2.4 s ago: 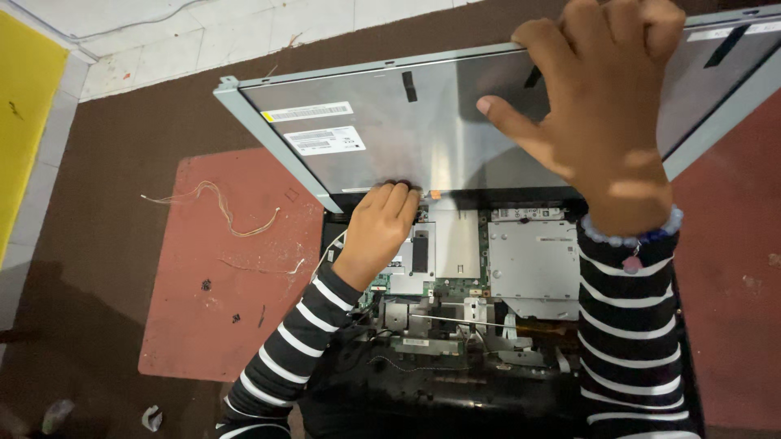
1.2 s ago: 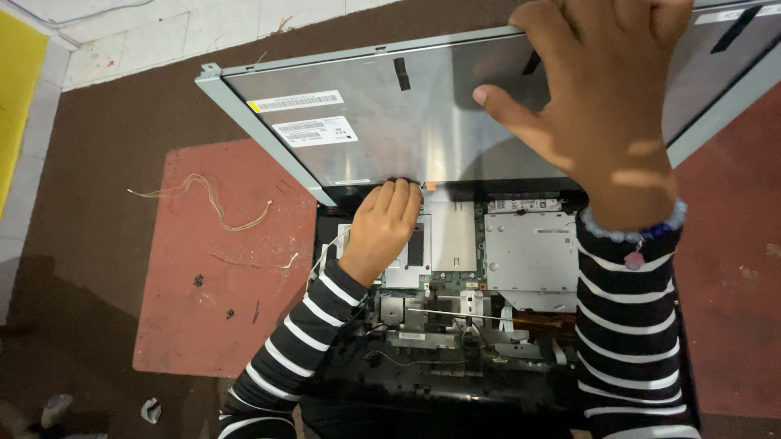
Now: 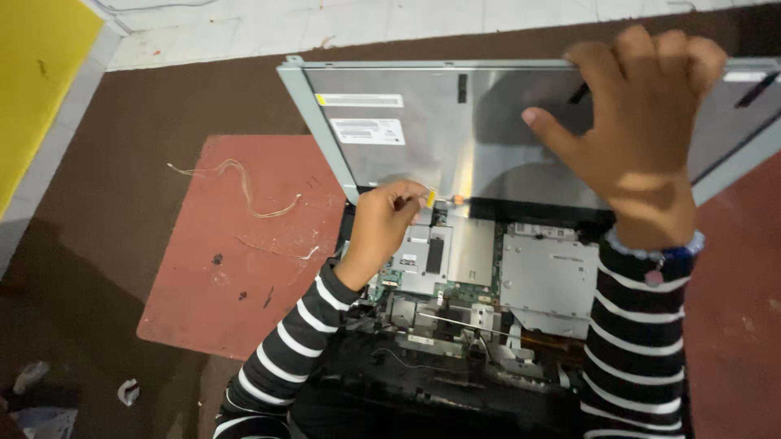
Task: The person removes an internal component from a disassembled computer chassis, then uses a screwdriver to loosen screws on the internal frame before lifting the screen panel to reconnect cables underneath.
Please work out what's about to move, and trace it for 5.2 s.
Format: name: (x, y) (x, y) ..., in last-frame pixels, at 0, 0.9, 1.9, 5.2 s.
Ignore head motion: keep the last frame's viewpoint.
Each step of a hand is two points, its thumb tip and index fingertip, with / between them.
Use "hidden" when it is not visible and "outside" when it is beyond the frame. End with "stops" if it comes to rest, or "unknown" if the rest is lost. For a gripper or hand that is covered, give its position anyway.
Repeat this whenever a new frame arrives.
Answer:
gray display cable with yellow connector: (425, 200) (352, 247) stops
left hand: (416, 197)/(426, 192) (435, 195)/(436, 204) (443, 192)/(439, 209) (432, 191)/(437, 190)

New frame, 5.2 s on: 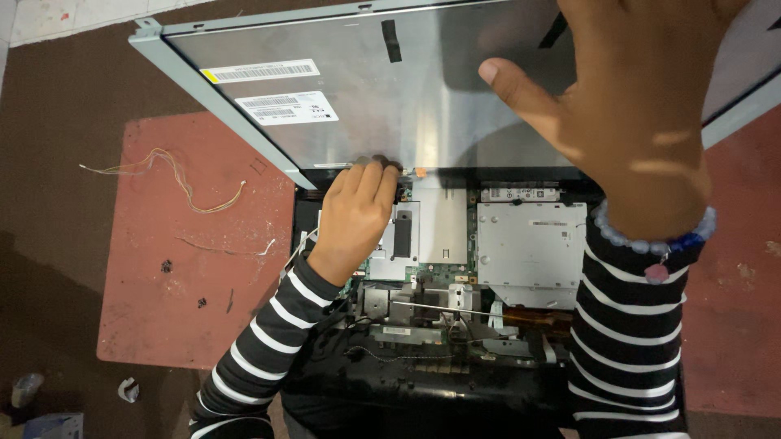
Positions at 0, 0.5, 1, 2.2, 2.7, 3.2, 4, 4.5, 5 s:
silver LCD screen panel: hidden hidden (473, 104) hidden (472, 98) (477, 78) (470, 109) (468, 119) (477, 130)
thin multicolored wire with white connectors: (172, 161) (172, 161) (172, 161) (172, 161) (171, 166) (206, 173) (198, 165) (204, 163) (207, 162)
gray display cable with yellow connector: (305, 240) (304, 245) (304, 250) (324, 254) stops
left hand: (382, 172)/(389, 170) (389, 176)/(394, 174) (390, 191)/(398, 179) (228, 228)/(215, 214) (238, 200)/(232, 194) (285, 205)/(286, 203) (273, 202)/(283, 206) (276, 201)/(286, 204) (279, 199)/(285, 203)

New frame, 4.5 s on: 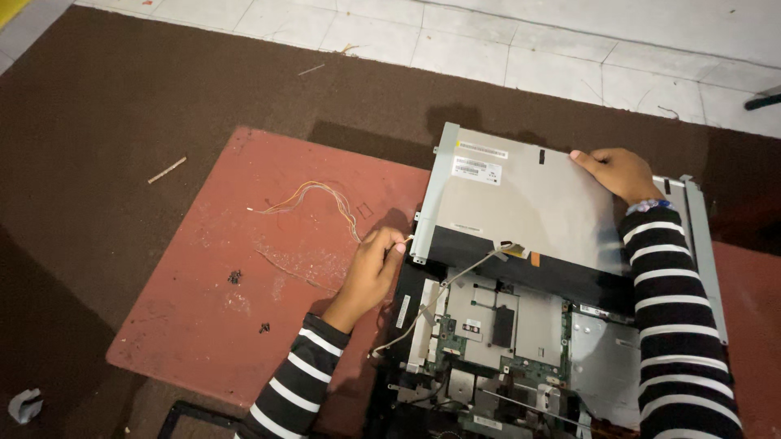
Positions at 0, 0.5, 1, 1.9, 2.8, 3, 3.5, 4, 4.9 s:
silver LCD screen panel: (549, 223) (551, 234) (556, 236) (561, 240) (561, 243) stops
thin multicolored wire with white connectors: (330, 189) (331, 188) (332, 188) (343, 172) stops
left hand: (401, 245)/(401, 250) (401, 243)/(400, 248) (406, 243)/(406, 241) (414, 232)/(414, 229) (415, 231)/(415, 229) (415, 231)/(414, 230) (416, 231)/(414, 230) (417, 231)/(419, 225) (418, 229)/(419, 224)
right hand: (572, 150)/(598, 180) (572, 164)/(579, 175) (584, 170)/(593, 177) (579, 181)/(588, 176) (566, 189)/(577, 174) (565, 183)/(576, 164) (540, 186)/(564, 175) (535, 183)/(554, 180) (538, 185)/(547, 171)

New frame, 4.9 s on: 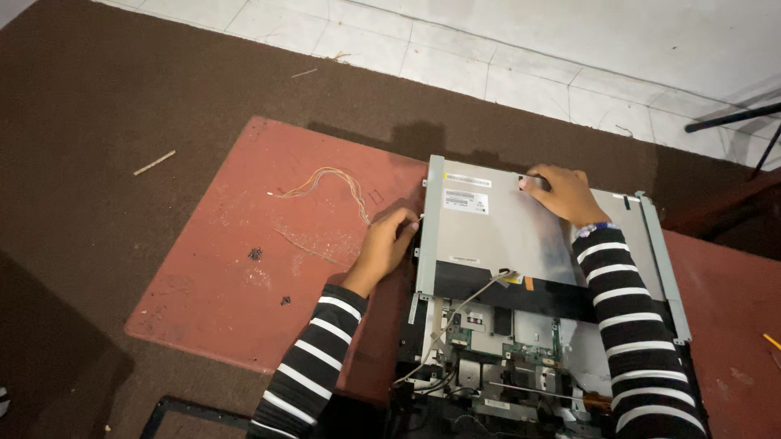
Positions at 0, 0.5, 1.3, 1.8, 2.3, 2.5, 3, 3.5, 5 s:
thin multicolored wire with white connectors: (342, 173) (348, 187) outside (457, 436) (450, 424) (450, 424) outside outside outside
left hand: (417, 226)/(418, 221) (411, 234)/(417, 232) outside outside outside outside (516, 410)/(512, 391) (527, 420)/(517, 412) (527, 414)/(516, 413)
right hand: (521, 185)/(526, 173) (588, 300)/(581, 284) outside outside outside outside (528, 429)/(532, 429) stops

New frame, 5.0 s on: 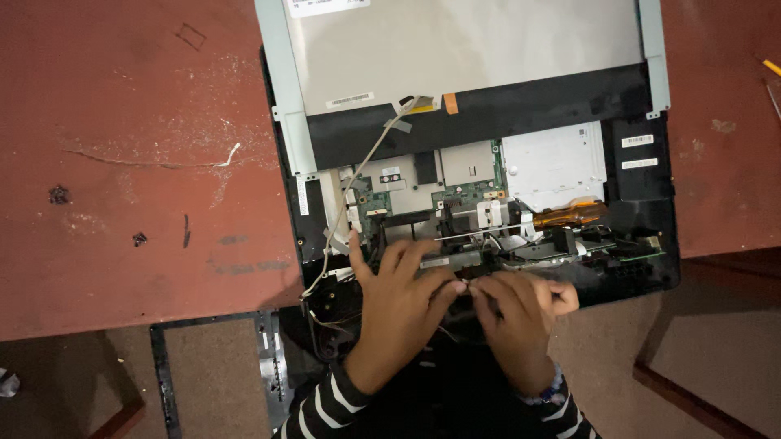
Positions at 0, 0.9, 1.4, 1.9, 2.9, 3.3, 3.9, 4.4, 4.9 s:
thin multicolored wire with white connectors: (447, 334) (449, 329) (449, 327) (451, 325) (458, 316) (458, 314) (454, 322) (449, 333) (446, 324)
left hand: (462, 281)/(451, 281) (454, 277)/(447, 262) (454, 273)/(444, 258) (456, 272)/(445, 258) (455, 269)/(444, 256) (452, 274)/(450, 257) (461, 286)/(458, 287) (464, 291)/(457, 296) (456, 266)/(443, 256)
right hand: (474, 286)/(477, 286) (483, 274)/(481, 281) (477, 272)/(477, 274) (480, 278)/(478, 273) (482, 279)/(477, 270) (480, 275)/(480, 275) (473, 296)/(473, 295) (467, 297)/(466, 301) (481, 273)/(483, 269)

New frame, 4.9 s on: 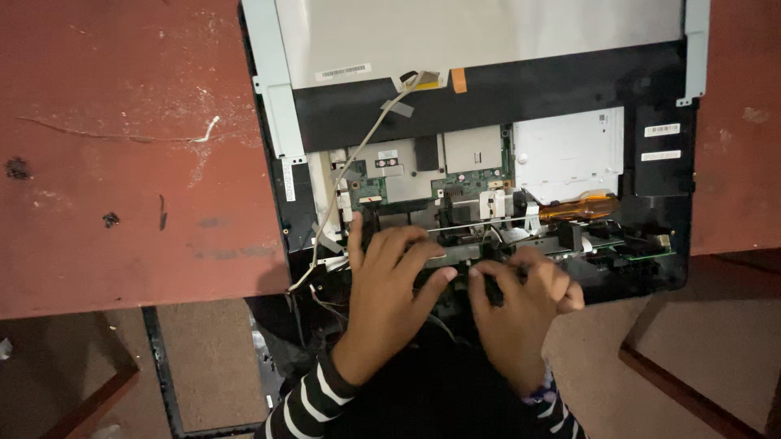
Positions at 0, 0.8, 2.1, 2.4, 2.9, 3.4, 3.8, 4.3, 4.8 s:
thin multicolored wire with white connectors: (439, 324) (445, 324) (447, 321) (446, 322) (448, 319) (452, 314) stops
right hand: (479, 270)/(481, 266) (475, 267)/(481, 264) (471, 272)/(473, 263) (477, 272)/(474, 260) (486, 273)/(476, 260) (483, 266)/(477, 258) (476, 268)/(475, 259) (484, 268)/(470, 253) (478, 269)/(470, 253)

